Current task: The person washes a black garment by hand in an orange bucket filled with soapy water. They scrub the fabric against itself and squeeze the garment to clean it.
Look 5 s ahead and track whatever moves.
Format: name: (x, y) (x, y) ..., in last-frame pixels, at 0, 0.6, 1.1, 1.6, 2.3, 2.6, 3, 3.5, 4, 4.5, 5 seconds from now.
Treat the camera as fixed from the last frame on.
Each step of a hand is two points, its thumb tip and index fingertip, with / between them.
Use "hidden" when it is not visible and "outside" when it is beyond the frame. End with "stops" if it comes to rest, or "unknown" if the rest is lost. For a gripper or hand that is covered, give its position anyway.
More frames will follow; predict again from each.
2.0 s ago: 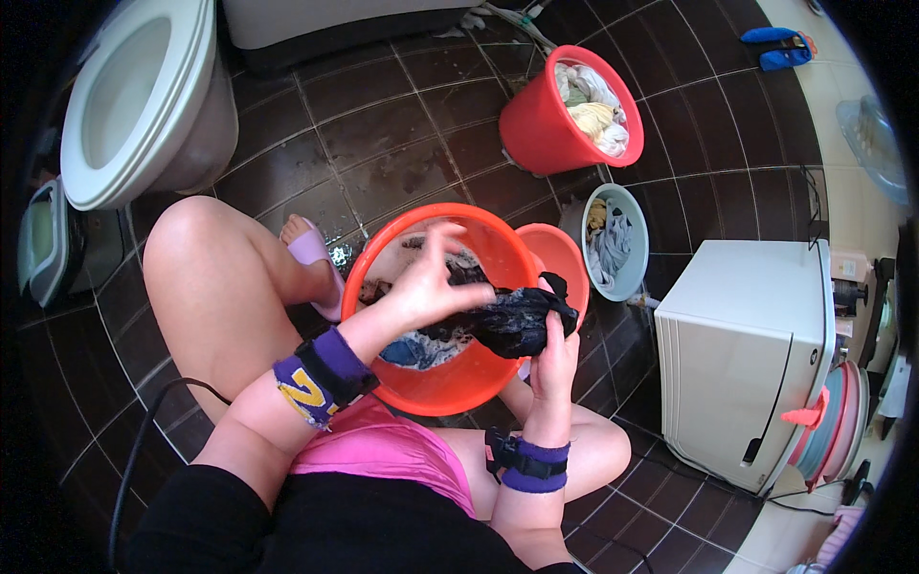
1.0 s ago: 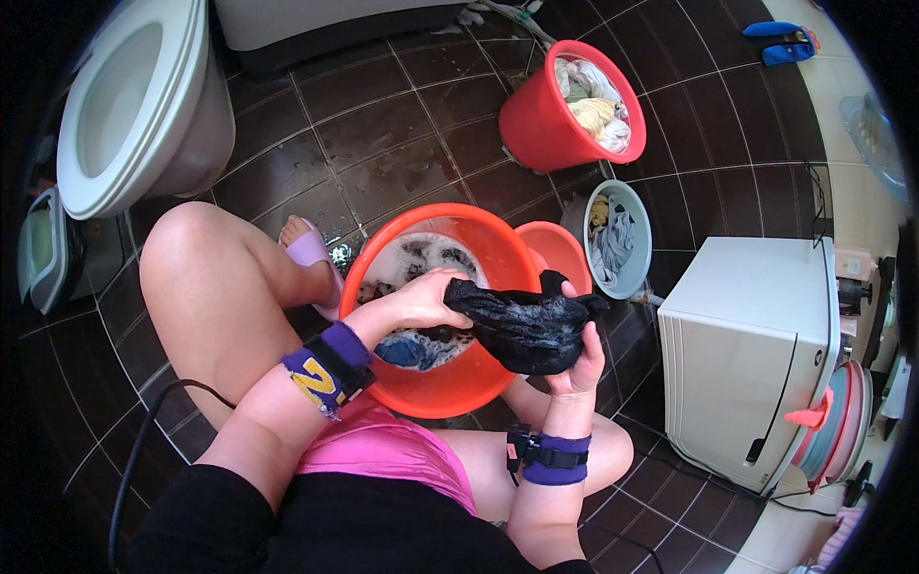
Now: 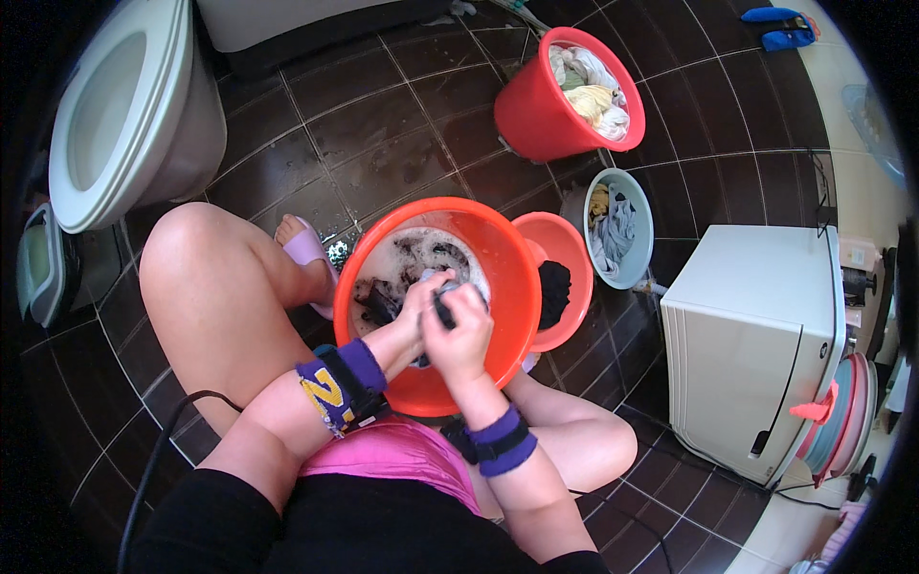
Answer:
wet black garment: (451, 304) (469, 313) (493, 293) (488, 301) (434, 277) (418, 289) (409, 293) (434, 295) (453, 297) (458, 305) (428, 271)
left hand: (450, 274)/(459, 286) (462, 272)/(482, 291) (486, 285)/(504, 291) (474, 266)/(498, 269) (426, 281)/(405, 260) (415, 275)/(413, 270) (403, 261)/(395, 261) (429, 259)/(420, 255) (443, 275)/(452, 278) (436, 273)/(449, 278) (413, 271)/(382, 252)
right hand: (441, 291)/(450, 296) (500, 262)/(498, 260) (572, 290)/(528, 266) (511, 355)/(496, 342) (437, 281)/(444, 251) (436, 268)/(435, 268) (430, 277)/(429, 274) (439, 322)/(436, 305) (459, 294)/(461, 297) (473, 271)/(473, 282) (439, 280)/(446, 243)

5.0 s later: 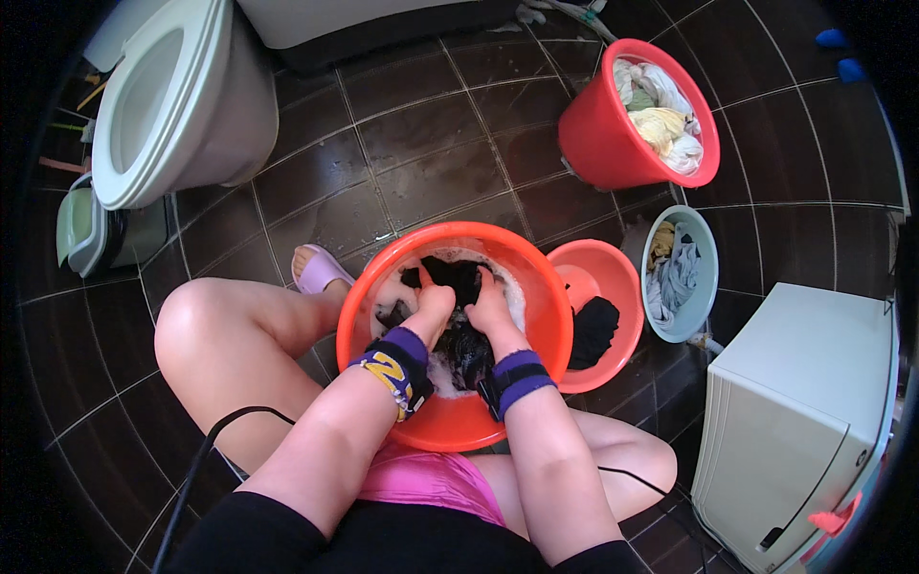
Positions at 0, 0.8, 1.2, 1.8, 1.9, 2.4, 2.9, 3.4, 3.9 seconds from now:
wet black garment: (458, 293) (444, 301) (454, 309) (432, 331) (427, 327) (427, 348) (472, 292) (435, 292) (448, 291)
left hand: (442, 290)/(415, 266) (444, 255)/(447, 262) (432, 270)/(449, 279) (397, 286)/(440, 287) (395, 293)/(439, 291) (399, 302)/(423, 317) (415, 275)/(421, 253) (440, 296)/(437, 265) (448, 265)/(455, 277)
right hand: (467, 304)/(480, 266) (448, 318)/(443, 298) (440, 329)/(454, 330) (483, 337)/(472, 359) (481, 337)/(448, 361) (451, 404)/(435, 396) (463, 329)/(487, 309) (459, 291)/(460, 280) (461, 291)/(465, 281)

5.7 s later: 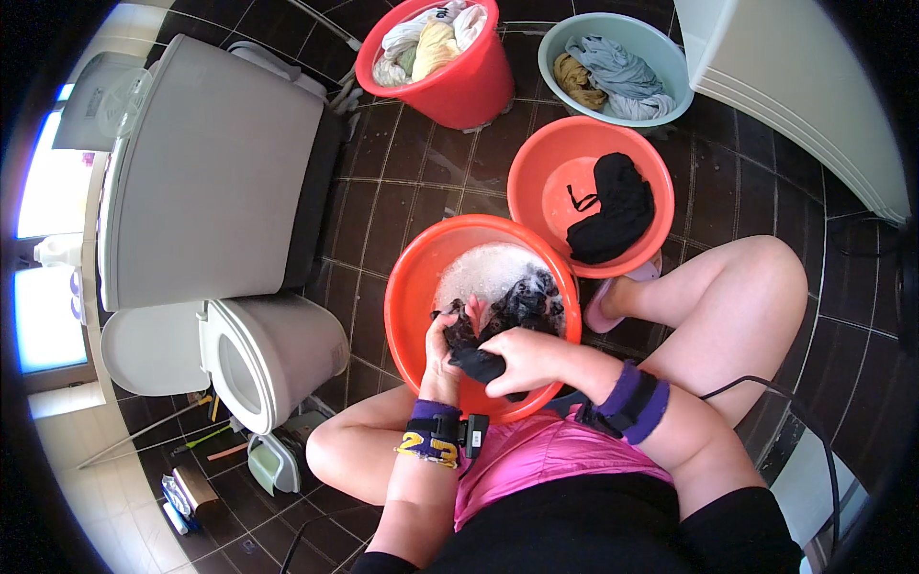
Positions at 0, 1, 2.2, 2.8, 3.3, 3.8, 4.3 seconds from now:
wet black garment: (475, 353) (482, 340) (476, 331) (461, 330) (472, 326) (487, 337) (487, 331)
left hand: (453, 320)/(472, 299) (460, 308)/(481, 303) (446, 315)/(470, 309) (419, 304)/(436, 305) (421, 314)/(436, 308) (465, 304)/(480, 310) (429, 300)/(451, 300)
right hand: (492, 385)/(488, 366) (472, 309)/(481, 311) (457, 333)/(467, 332) (468, 311)/(476, 292) (504, 332)/(483, 306) (452, 336)/(469, 339) (492, 303)/(493, 289)

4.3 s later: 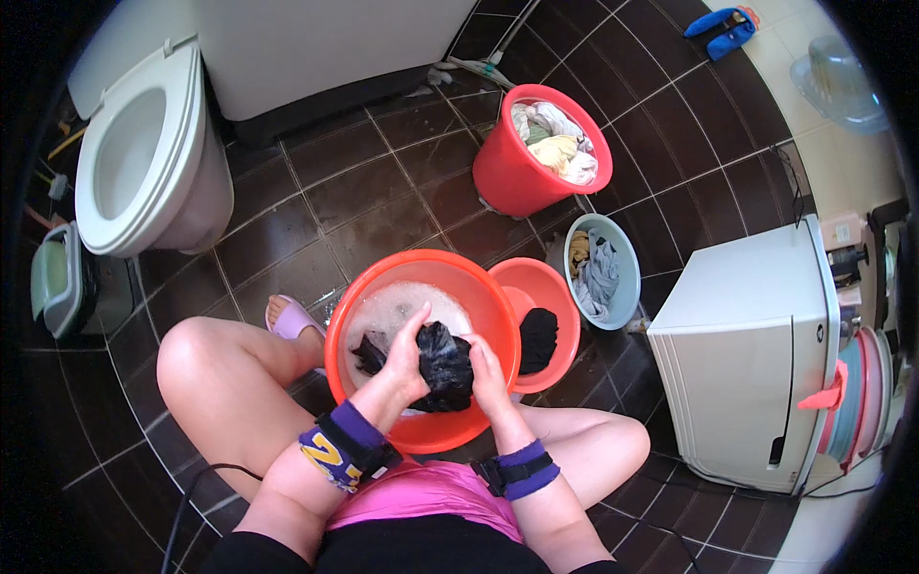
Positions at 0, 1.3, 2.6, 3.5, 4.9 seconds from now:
wet black garment: (445, 367) (455, 361) (395, 339) (403, 333) (398, 373)
left hand: (425, 308)/(451, 326) (406, 308)/(401, 311) (392, 333)/(374, 306) (399, 316)/(379, 311) (383, 305)/(393, 311)
right hand: (460, 350)/(458, 338) (499, 403)/(503, 360) (409, 335)/(404, 325) (426, 332)/(415, 318) (409, 408)/(407, 398)

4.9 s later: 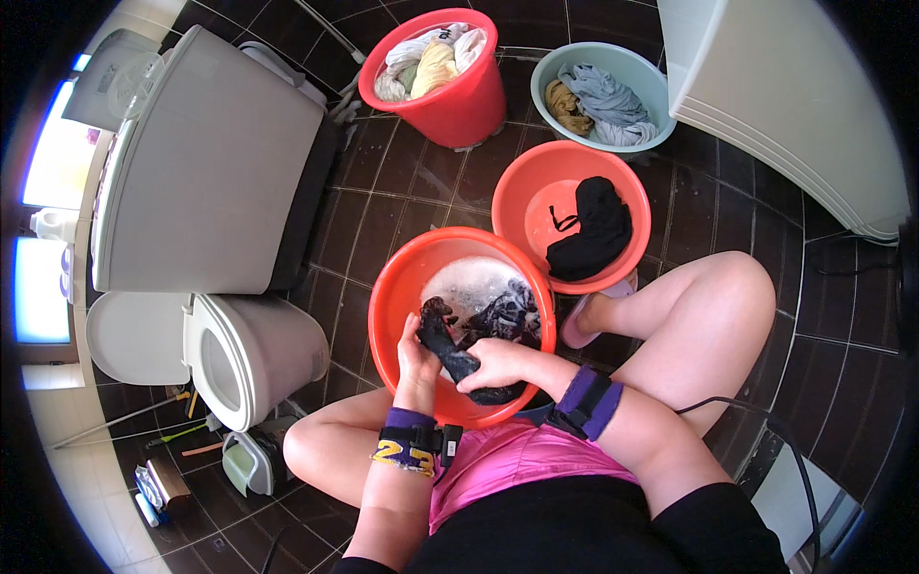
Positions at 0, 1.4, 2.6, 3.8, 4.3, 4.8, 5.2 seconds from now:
wet black garment: (458, 359) (453, 335) (455, 339) (471, 335) (448, 355) (454, 338) (482, 328)
left hand: (416, 315)/(432, 311) (411, 305)/(432, 305) (414, 304)/(446, 295) (449, 310)/(466, 308) (439, 325)/(463, 319) (409, 301)/(430, 305) (462, 340)/(462, 319)
right hand: (467, 387)/(474, 375) (465, 316)/(477, 305) (454, 342)/(447, 351) (446, 339)/(459, 339) (436, 339)/(446, 342) (459, 355)/(467, 327) (484, 302)/(479, 292)

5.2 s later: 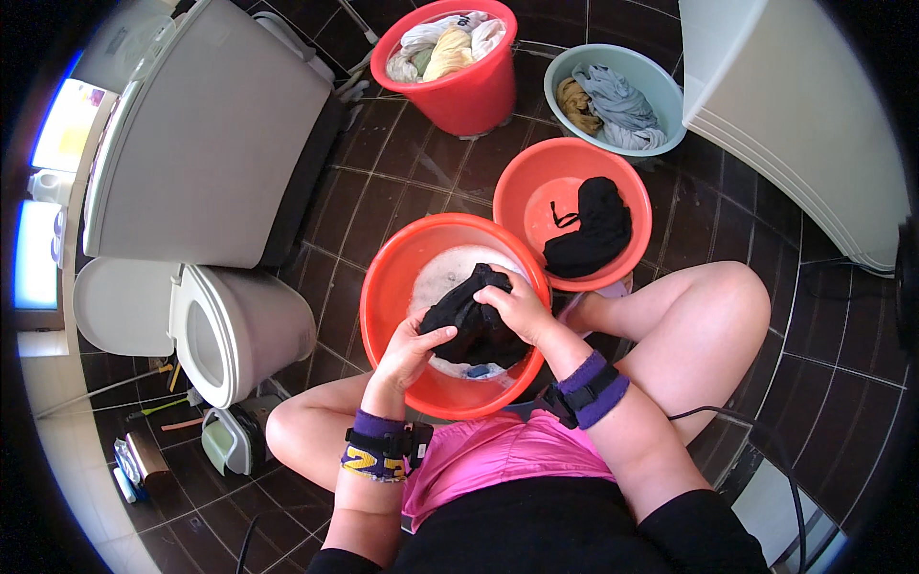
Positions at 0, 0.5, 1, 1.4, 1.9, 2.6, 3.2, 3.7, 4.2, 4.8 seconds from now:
wet black garment: (474, 319) (483, 312) (482, 317) (471, 297) (492, 291) (473, 332) (467, 335) (434, 307) (426, 287) (467, 303)
left hand: (453, 330)/(454, 309) (448, 336)/(450, 317) (465, 333)/(470, 321) (394, 318)/(407, 315) (443, 333)/(449, 316) (439, 294)/(474, 292) (438, 302)/(469, 301) (410, 299)/(413, 283) (379, 297)/(381, 277) (464, 294)/(447, 299)
right hand: (479, 293)/(474, 282) (503, 276)/(489, 254) (499, 291)/(474, 275) (519, 264)/(492, 242) (532, 244)/(516, 227) (448, 298)/(464, 305) (457, 286)/(469, 292) (449, 303)/(447, 259) (481, 299)/(473, 271) (488, 289)/(475, 264)

